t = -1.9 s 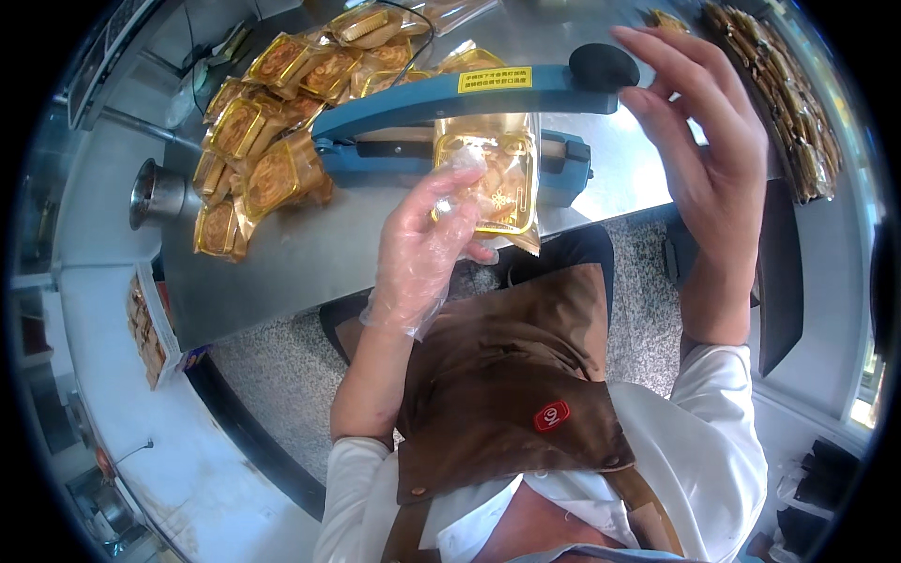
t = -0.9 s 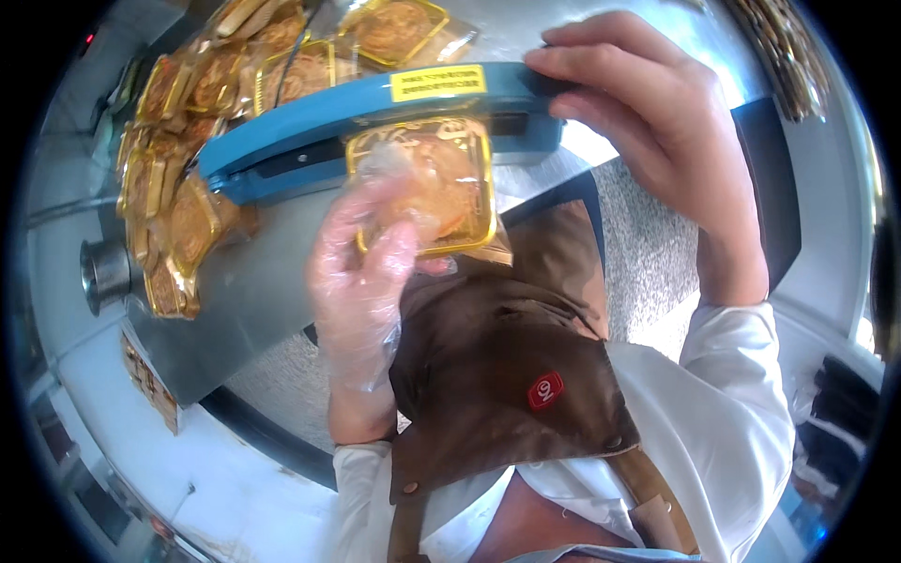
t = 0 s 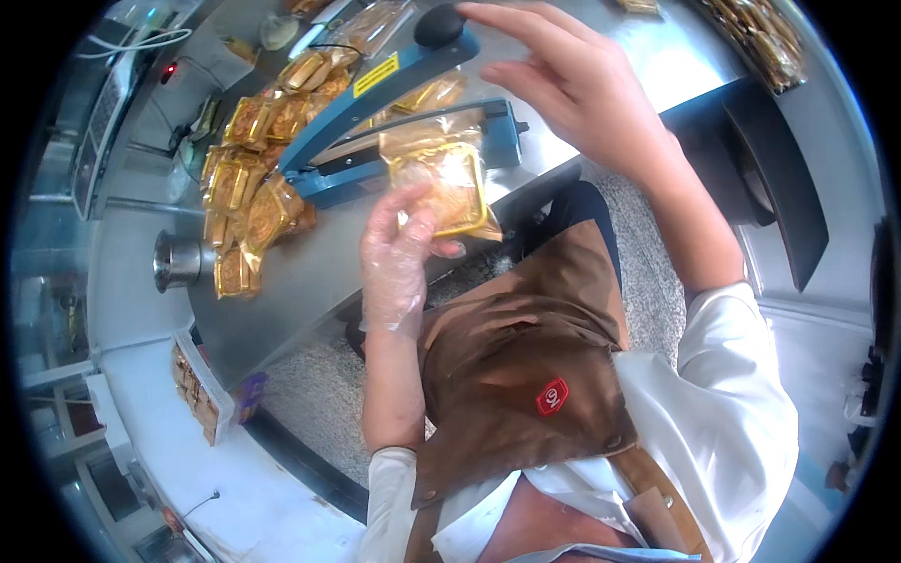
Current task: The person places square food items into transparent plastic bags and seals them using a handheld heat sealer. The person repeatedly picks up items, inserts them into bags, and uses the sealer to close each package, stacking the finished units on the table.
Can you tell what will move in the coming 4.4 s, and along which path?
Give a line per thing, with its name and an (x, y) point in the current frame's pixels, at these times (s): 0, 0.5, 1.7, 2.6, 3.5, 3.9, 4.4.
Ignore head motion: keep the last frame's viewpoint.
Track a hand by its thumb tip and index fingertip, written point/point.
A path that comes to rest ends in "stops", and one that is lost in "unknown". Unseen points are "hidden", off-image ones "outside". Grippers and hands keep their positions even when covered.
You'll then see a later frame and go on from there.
blue heat sealer: (394, 115) (395, 123) (395, 123) (395, 123) (395, 123) (395, 123) (401, 135)
bagged mooncake in gold tray: (439, 186) (595, 155) (654, 19) stops
bagged mooncake in gold tray: (429, 93) (429, 93) (496, 21) (472, 235) (430, 165) (414, 157) (414, 167)
left hand: (427, 212)/(420, 187) (560, 225)/(541, 175) (453, 216)/(449, 198) (470, 235)/(472, 214) (423, 187)/(424, 162) (413, 175)/(416, 155) (415, 188)/(416, 167)
right hand: (495, 76)/(472, 24) (609, 155)/(598, 167) outside (513, 157)/(499, 112) (464, 129)/(454, 111) (497, 41)/(478, 9) (492, 86)/(477, 73)

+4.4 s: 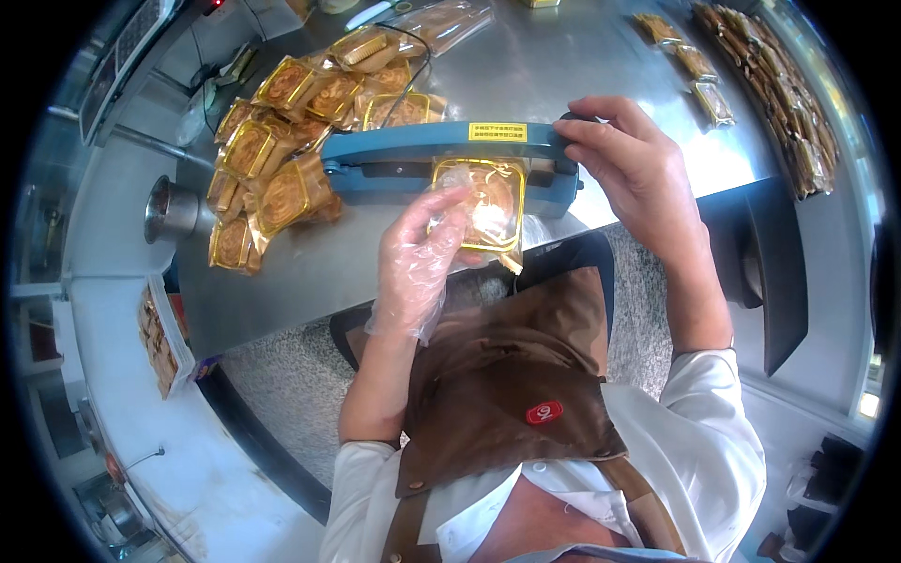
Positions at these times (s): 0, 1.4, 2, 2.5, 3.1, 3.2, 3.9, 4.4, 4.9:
bagged mooncake in gold tray: (479, 205) (488, 215) (555, 293) (689, 161) (652, 51) stops
bagged mooncake in gold tray: hidden hidden hidden hidden (363, 42) (363, 42) (408, 6) (670, 177) (557, 299)
left hand: (461, 216)/(465, 193) (458, 211)/(458, 189) (507, 283)/(516, 258) (557, 299)/(545, 243) (460, 262)/(456, 236) (461, 263)/(459, 241) (469, 254)/(467, 239) (520, 275)/(512, 238) (546, 305)/(545, 275)
right hand: (576, 147)/(566, 129) (571, 154)/(564, 130) (579, 271)/(571, 249) (692, 164)/(681, 173) (573, 75)/(568, 82) (521, 69)/(523, 74) outside (686, 101)/(679, 95) (606, 203)/(584, 173)

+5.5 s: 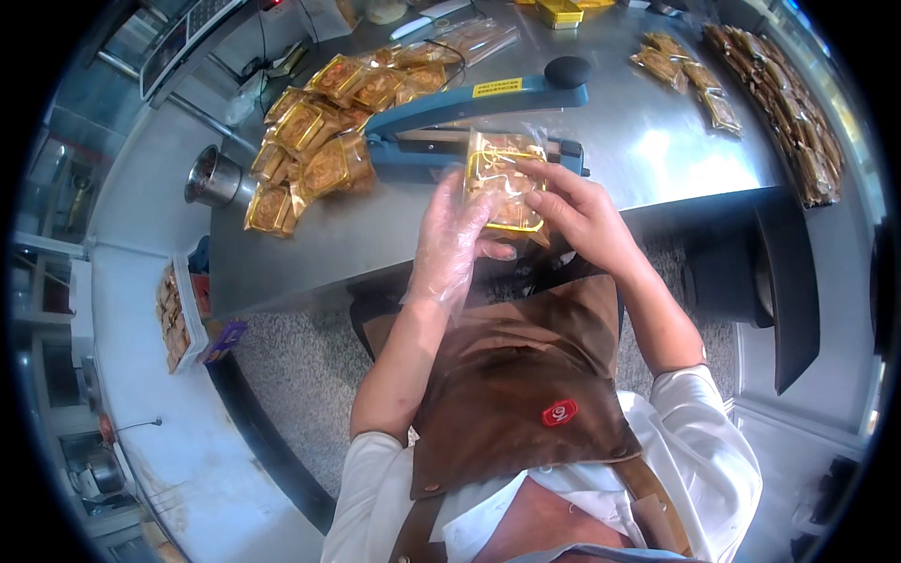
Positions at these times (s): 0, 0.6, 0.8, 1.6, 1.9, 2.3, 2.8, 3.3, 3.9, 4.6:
blue heat sealer: (472, 124) (472, 124) (472, 124) (470, 138) (472, 146) (484, 145) (488, 142) (475, 131) stops
bagged mooncake in gold tray: (505, 187) (484, 168) (484, 165) (482, 172) (481, 172) (484, 178) (483, 175) (491, 196) (669, 182) (683, 97)
left hand: (486, 194)/(482, 170) (479, 190)/(481, 169) (477, 189)/(480, 168) (473, 197)/(475, 177) (469, 209)/(469, 181) (458, 205)/(457, 179) (452, 194)/(454, 173) (468, 222)/(468, 199) (580, 263)/(574, 220) (510, 239)/(511, 220)
right hand: (531, 198)/(521, 166) (579, 159)/(574, 116) (602, 102)/(594, 61) (581, 139)/(573, 122) (579, 148)/(572, 130) (577, 147)/(567, 129) (571, 139)/(567, 121) (580, 179)/(578, 145) (682, 190)/(673, 195) (517, 102)/(523, 116)

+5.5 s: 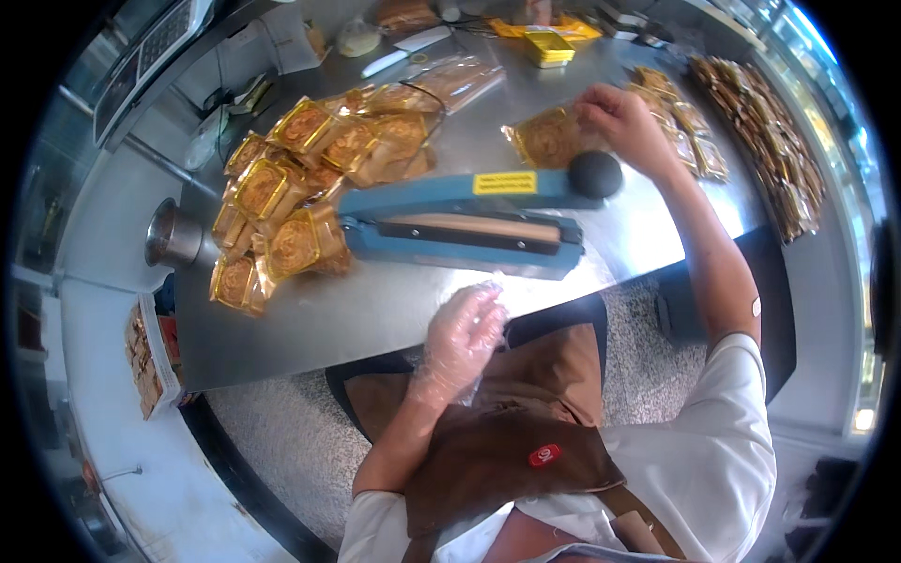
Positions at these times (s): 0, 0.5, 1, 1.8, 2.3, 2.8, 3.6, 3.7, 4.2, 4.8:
bagged mooncake in gold tray: (549, 138) (672, 360) (543, 366) (504, 301) (479, 277) (467, 282) (483, 274) stops
left hand: (496, 311)/(499, 296) (567, 346)/(554, 289) (522, 344)/(523, 315) (479, 292)/(456, 244) (463, 273)/(464, 247) (456, 271)/(458, 245) (466, 278)/(463, 251) (464, 282)/(462, 253) (453, 305)/(402, 256) (458, 292)/(463, 276)
right hand: (583, 112)/(577, 109) (688, 282)/(684, 271) (593, 303)/(595, 251) (523, 291)/(517, 236) (543, 271)/(535, 228) (588, 195)/(575, 164) (583, 223)/(575, 203) (584, 226)/(574, 206) (587, 250)/(587, 219) (579, 230)/(572, 206)

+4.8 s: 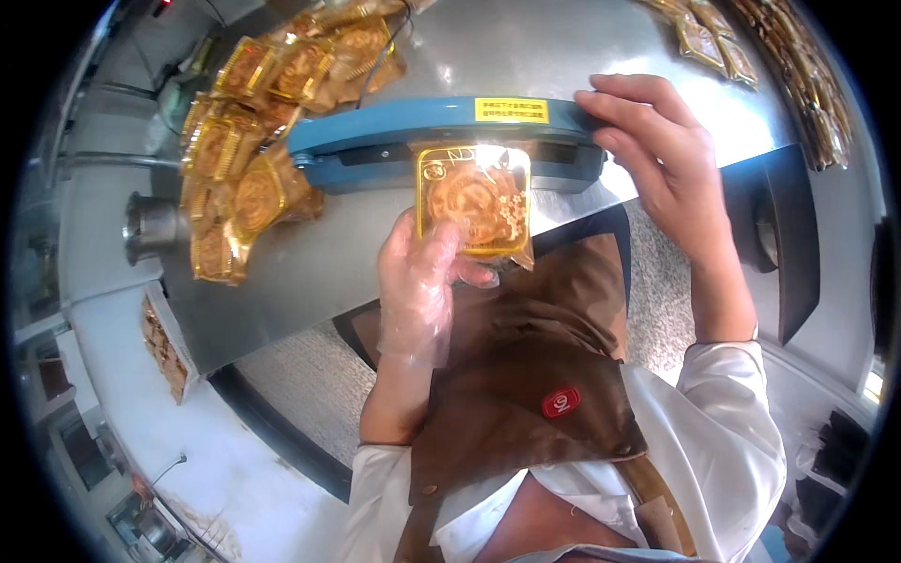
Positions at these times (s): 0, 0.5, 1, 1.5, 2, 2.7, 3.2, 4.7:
bagged mooncake in gold tray: (474, 201) (511, 237) (690, 132) (712, 76) stops
bagged mooncake in gold tray: (265, 193) (265, 193) (265, 193) (265, 193) (272, 185) (292, 224) (332, 292) (470, 168)
left hand: (448, 221)/(455, 197) (478, 254)/(478, 220) (586, 268)/(557, 211) (312, 240)/(267, 227) (248, 220)/(238, 227) (284, 253)/(284, 244) (321, 305)/(313, 260) (450, 187)/(425, 147)
right hand: (597, 132)/(585, 101) (643, 176)/(634, 129) (702, 141)/(688, 148) (700, 94)/(691, 92) (710, 120)/(699, 113) (358, 241)/(357, 202) (369, 263)/(375, 246) (528, 181)/(521, 135)

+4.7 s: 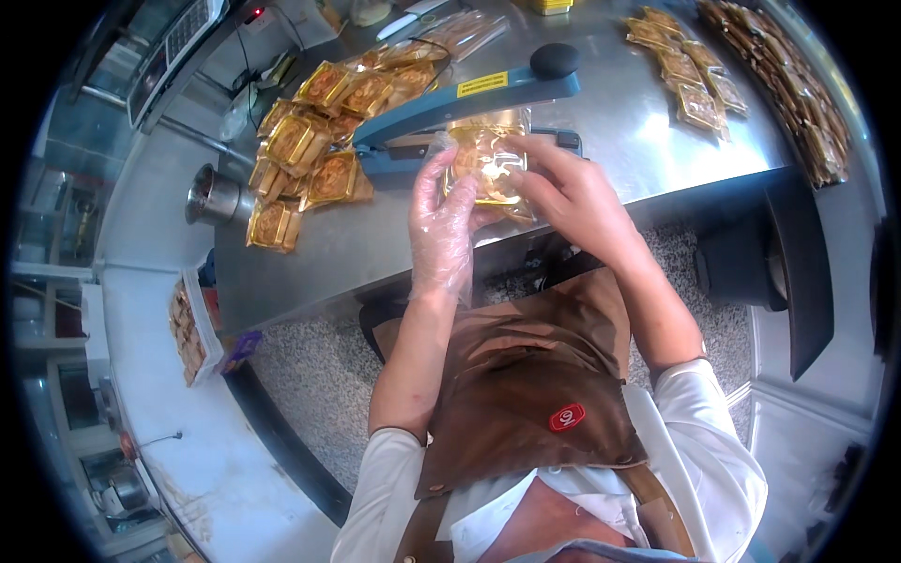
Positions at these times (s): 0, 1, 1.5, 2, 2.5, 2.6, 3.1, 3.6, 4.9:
blue heat sealer: (462, 120) (470, 136) (469, 146) (472, 139) (470, 131) stops
bagged mooncake in gold tray: (486, 166) (489, 180) (486, 185) (488, 183) (508, 209) (528, 223) (742, 171) (713, 89) hidden
left hand: (470, 180)/(456, 153) (475, 194)/(457, 166) (462, 201)/(435, 176) (463, 187)/(474, 179) (492, 219)/(494, 206) (515, 229)/(514, 214) (555, 258)/(539, 228) (476, 249)/(464, 224) (489, 245)/(485, 218)
right hand: (525, 173)/(523, 143) (579, 124)/(568, 102) (581, 137)/(563, 112) (576, 127)/(567, 107) (591, 187)/(590, 164) (583, 224)/(580, 212) (748, 172)/(739, 185) (715, 97)/(709, 112) (433, 17)/(429, 11)

